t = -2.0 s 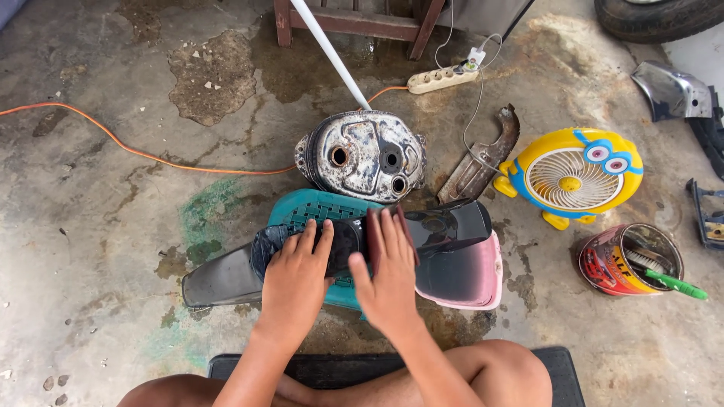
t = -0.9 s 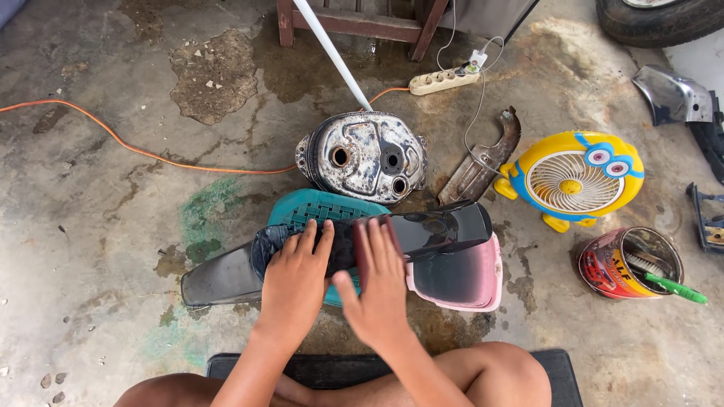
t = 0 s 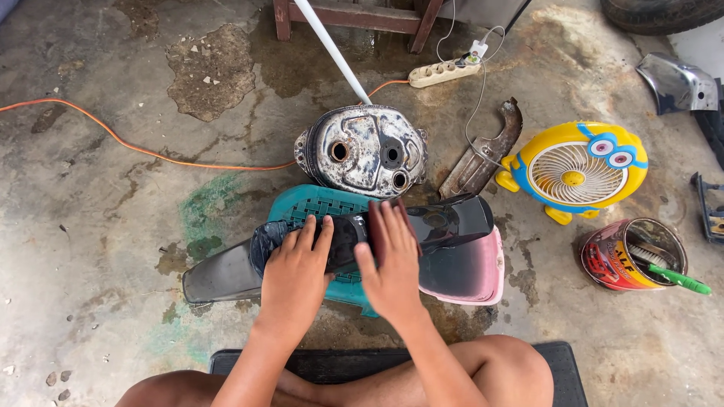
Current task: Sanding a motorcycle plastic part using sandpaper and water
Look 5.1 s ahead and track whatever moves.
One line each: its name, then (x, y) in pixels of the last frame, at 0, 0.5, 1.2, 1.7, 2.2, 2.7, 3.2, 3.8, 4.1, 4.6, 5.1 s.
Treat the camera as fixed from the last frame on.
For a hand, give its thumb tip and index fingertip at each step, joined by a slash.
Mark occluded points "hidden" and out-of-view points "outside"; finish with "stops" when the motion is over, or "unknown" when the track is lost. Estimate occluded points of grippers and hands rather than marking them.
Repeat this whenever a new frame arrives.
dark red sandpaper sheet: (391, 228) (386, 235) (384, 236) (389, 230) (389, 232) (378, 242) (384, 235) (399, 236) (401, 236) (402, 227) (377, 231)
right hand: (359, 244)/(375, 205) (346, 258)/(368, 211) (344, 262)/(365, 215) (355, 246)/(370, 206) (351, 251)/(371, 209) (336, 269)/(361, 221) (336, 258)/(368, 211) (356, 255)/(399, 215) (358, 252)/(400, 213) (368, 244)/(385, 205) (333, 264)/(353, 213)

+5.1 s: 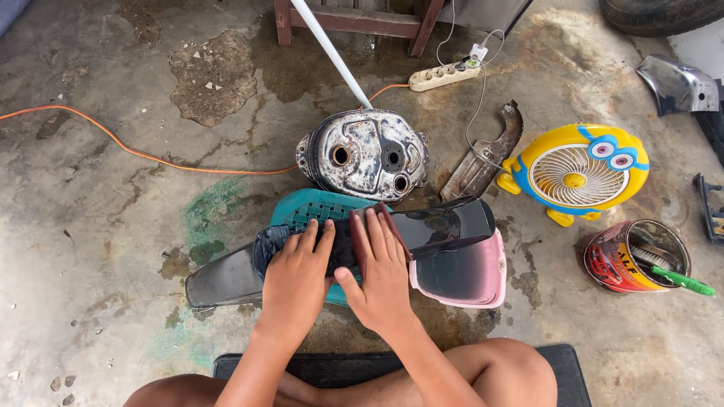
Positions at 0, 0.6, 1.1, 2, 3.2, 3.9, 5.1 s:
dark red sandpaper sheet: (377, 234) (412, 223) (394, 231) (369, 235) (375, 234) (403, 228) (401, 227)
right hand: (333, 267)/(353, 215) (384, 232)/(392, 204) (353, 250)/(369, 210) (333, 271)/(344, 220) (335, 268)/(353, 216) (368, 239)/(387, 204) (367, 239)/(382, 203)

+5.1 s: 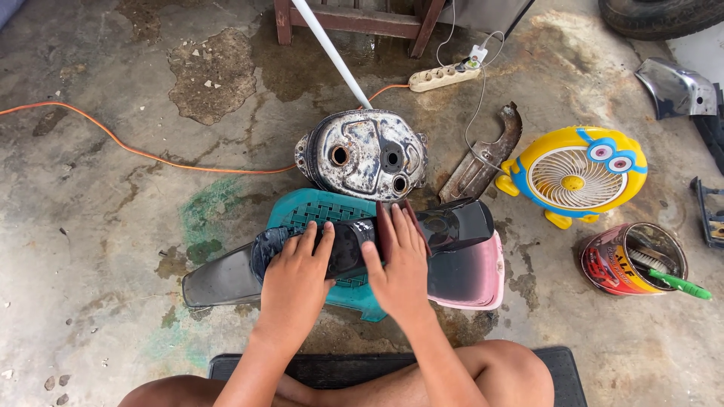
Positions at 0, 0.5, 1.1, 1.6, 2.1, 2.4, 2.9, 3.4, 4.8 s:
dark red sandpaper sheet: (400, 230) (397, 233) (396, 229) (418, 225) (416, 225) (404, 226) (423, 224) stops
right hand: (367, 241)/(382, 205) (358, 248)/(379, 209) (366, 241)/(378, 206) (392, 228)/(403, 203) (386, 229)/(400, 201) (379, 233)/(385, 203) (401, 227)/(406, 200) (403, 226)/(412, 200) (397, 227)/(406, 206)

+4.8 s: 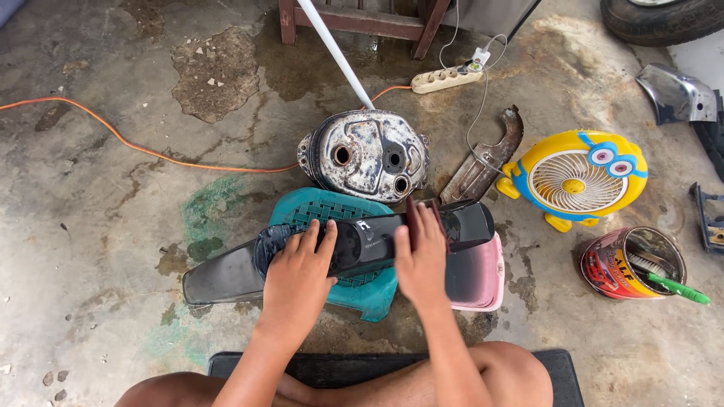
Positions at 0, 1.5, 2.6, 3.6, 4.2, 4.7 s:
black plastic motorcycle fender: (344, 244) (345, 244) (344, 245) (340, 244) (324, 248) (320, 253)
dark red sandpaper sheet: (425, 225) (380, 233) (407, 223) (419, 223) (399, 225) (377, 217)
left hand: (331, 278)/(332, 224) (330, 280)/(333, 224) (331, 278)/(331, 224) (333, 274)/(332, 221) (333, 261)/(330, 209) (334, 264)/(328, 215)
right hand: (398, 227)/(407, 206) (337, 264)/(353, 217) (388, 231)/(387, 204) (403, 229)/(406, 204) (378, 216)/(397, 208) (353, 225)/(367, 205)

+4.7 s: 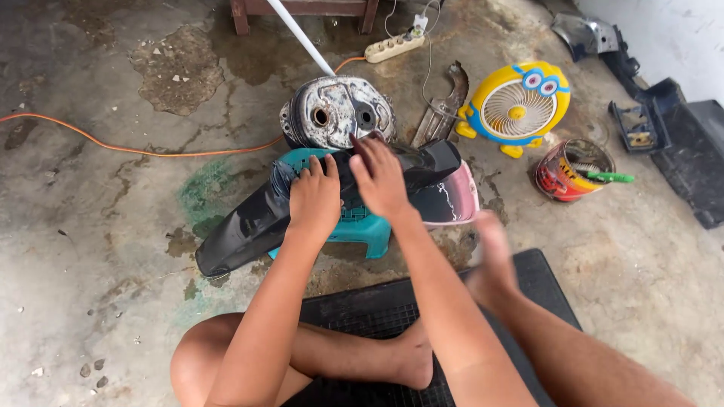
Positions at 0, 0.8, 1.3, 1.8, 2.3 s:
black plastic motorcycle fender: (326, 192) (322, 187) (337, 188) (337, 190) (337, 175)
dark red sandpaper sheet: (368, 149) (400, 147) (381, 140) (394, 141) (408, 137)
left hand: (339, 200)/(326, 157) (256, 192)/(273, 182) (257, 205)/(273, 186) (255, 207)/(267, 190) (324, 170)/(302, 121)
right hand: (350, 157)/(357, 144) (386, 154)/(391, 136) (371, 164)/(366, 137) (392, 160)/(385, 134) (399, 137)/(394, 125)

